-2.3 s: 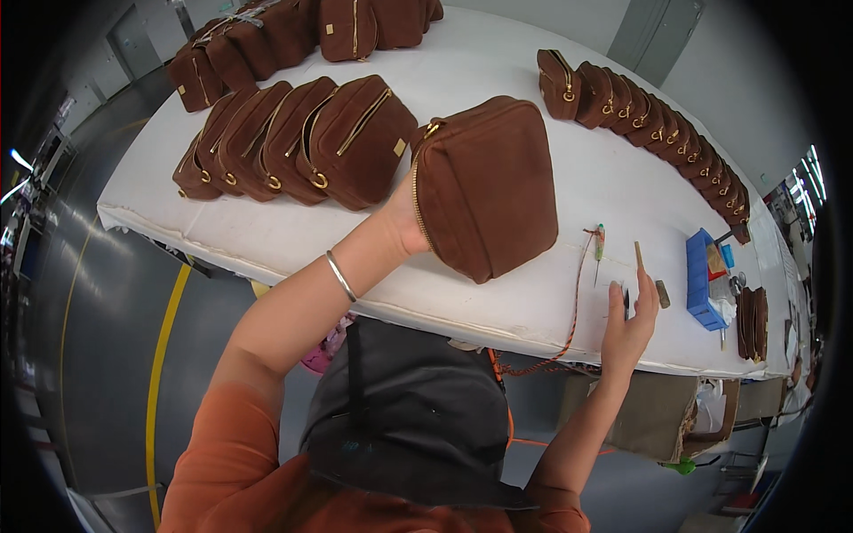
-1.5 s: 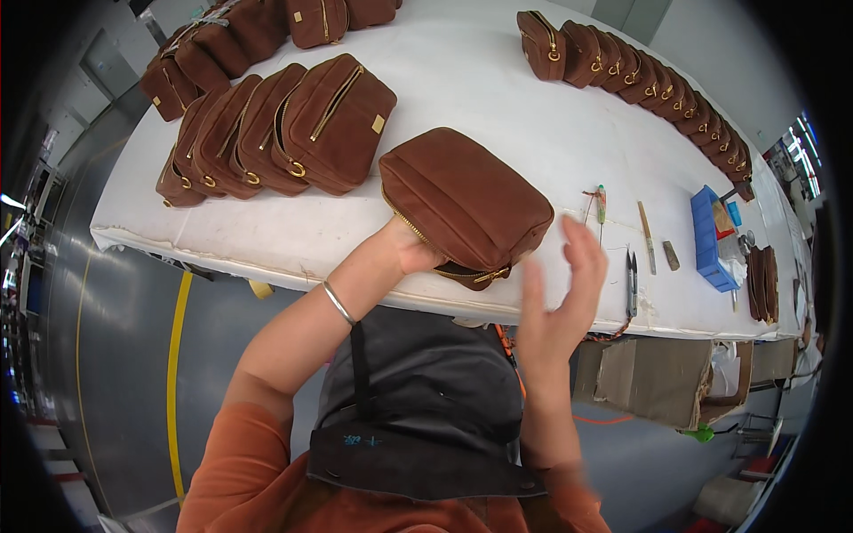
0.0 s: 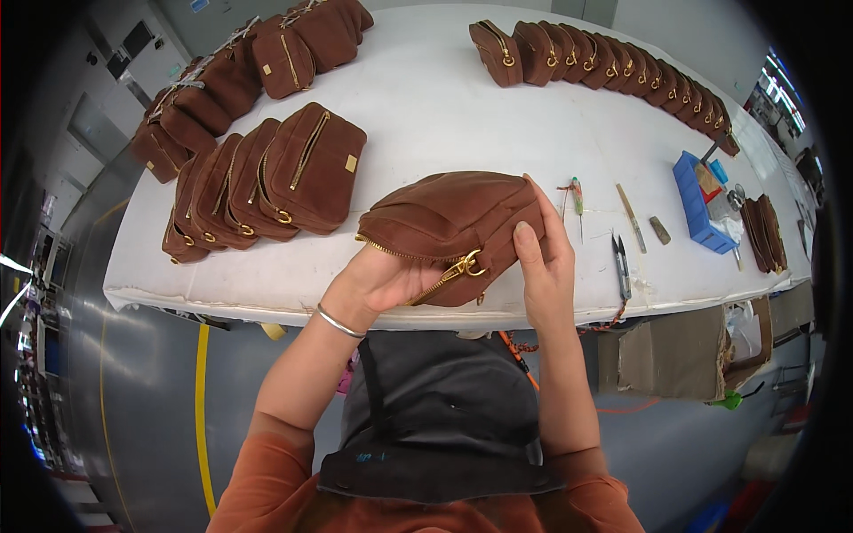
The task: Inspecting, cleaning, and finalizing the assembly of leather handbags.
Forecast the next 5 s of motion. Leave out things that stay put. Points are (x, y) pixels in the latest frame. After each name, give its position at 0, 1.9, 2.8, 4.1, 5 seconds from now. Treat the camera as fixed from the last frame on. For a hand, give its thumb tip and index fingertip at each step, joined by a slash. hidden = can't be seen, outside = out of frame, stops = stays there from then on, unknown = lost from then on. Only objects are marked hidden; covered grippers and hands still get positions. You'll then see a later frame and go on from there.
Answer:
green-tipped thread burner with orange cord: (577, 199) (577, 199) (665, 214) (505, 265) (583, 241)
left hand: (433, 202)/(477, 197) (405, 221)/(413, 198) (445, 243)/(448, 203) (427, 219)/(432, 190) (407, 251)/(429, 237)
right hand: (516, 225)/(525, 184) (494, 205)/(491, 177) (616, 204)/(618, 192) (443, 220)/(448, 211) (566, 251)/(578, 241)

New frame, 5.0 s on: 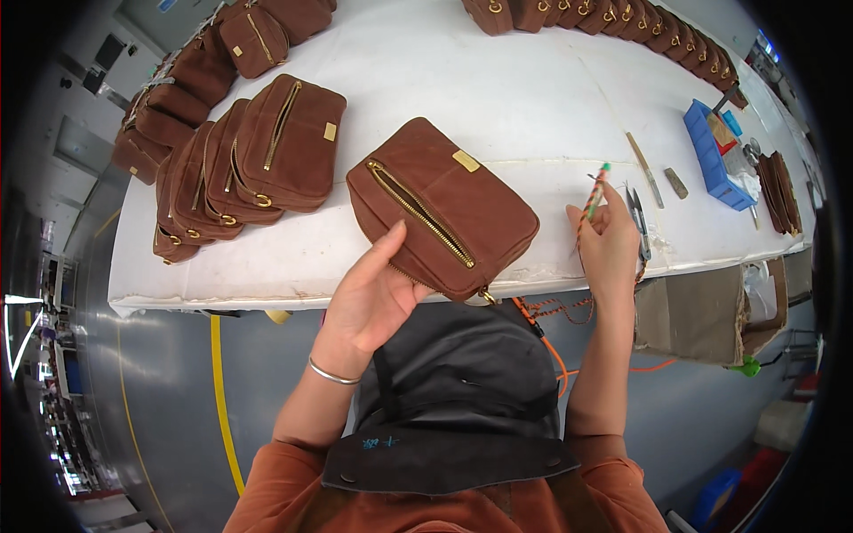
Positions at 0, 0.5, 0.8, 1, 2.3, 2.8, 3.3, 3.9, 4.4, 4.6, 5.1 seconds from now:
brown leather handbag with gold zippers: (441, 209) (441, 215) (439, 215) (446, 213) (476, 200) (467, 200) (466, 205) (468, 202) (475, 212) (482, 223) (486, 237)
green-tipped thread burner with orange cord: (594, 197) (569, 188) stops
left hand: (397, 223)/(422, 204) (441, 248)/(447, 215) (445, 251)/(454, 220) (430, 231)/(445, 203) (398, 178)/(445, 165) (445, 188)/(481, 165) (430, 257)/(430, 236) (398, 259)/(387, 177) (408, 270)/(398, 184) (428, 286)/(424, 197) (466, 310)/(477, 213)
right hand: (577, 210)/(589, 198) (490, 241)/(496, 230) (481, 230)/(493, 225) (487, 299)/(500, 287) (579, 223)/(568, 179) (526, 238)/(581, 164) (535, 213)/(548, 171) (533, 184)/(552, 144) (543, 193)/(553, 157) (563, 202)/(572, 179) (574, 214)/(559, 202)

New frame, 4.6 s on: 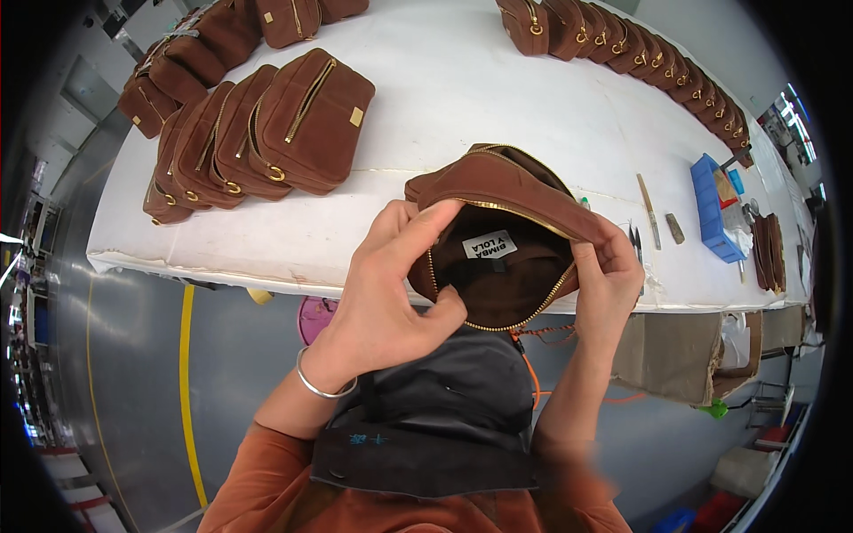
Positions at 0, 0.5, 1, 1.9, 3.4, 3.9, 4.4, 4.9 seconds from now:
brown leather handbag with gold zippers: (501, 236) (504, 250) (510, 245) (516, 232) (535, 218) (512, 208) (532, 213) (536, 181)
left hand: (442, 289)/(455, 200) (484, 318)/(514, 226) (522, 344)/(560, 253) (532, 319)/(564, 223) (495, 231)/(525, 144) (433, 135)/(463, 167) (463, 177)/(474, 213) (423, 134)/(462, 176)
right hand: (577, 228)/(587, 208) (585, 241)/(571, 228) (582, 251)/(569, 232) (580, 246)/(569, 258) (559, 278)/(555, 272) (613, 213)/(580, 193) (619, 202)/(581, 187) (634, 203)/(642, 160)

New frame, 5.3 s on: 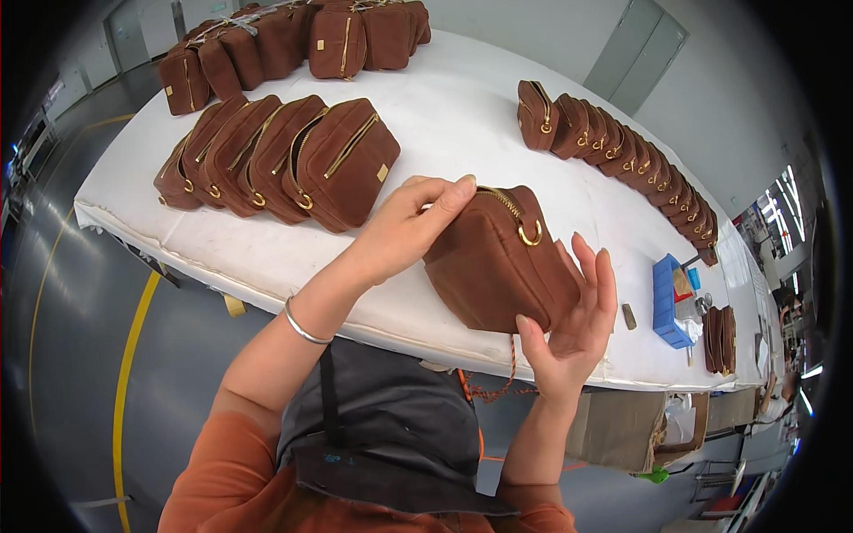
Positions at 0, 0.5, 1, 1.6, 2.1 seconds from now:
brown leather handbag with gold zippers: (498, 259) (480, 259) (487, 251) (381, 166) (335, 169)
left hand: (464, 180)/(466, 214) (479, 229)/(470, 246) (487, 232)/(482, 232) (352, 207)/(340, 200) (301, 212)/(291, 200)
right hand: (517, 318)/(598, 247) (489, 320)/(531, 274) (509, 306)/(513, 302) (449, 296)/(445, 296) (368, 167)/(370, 170)

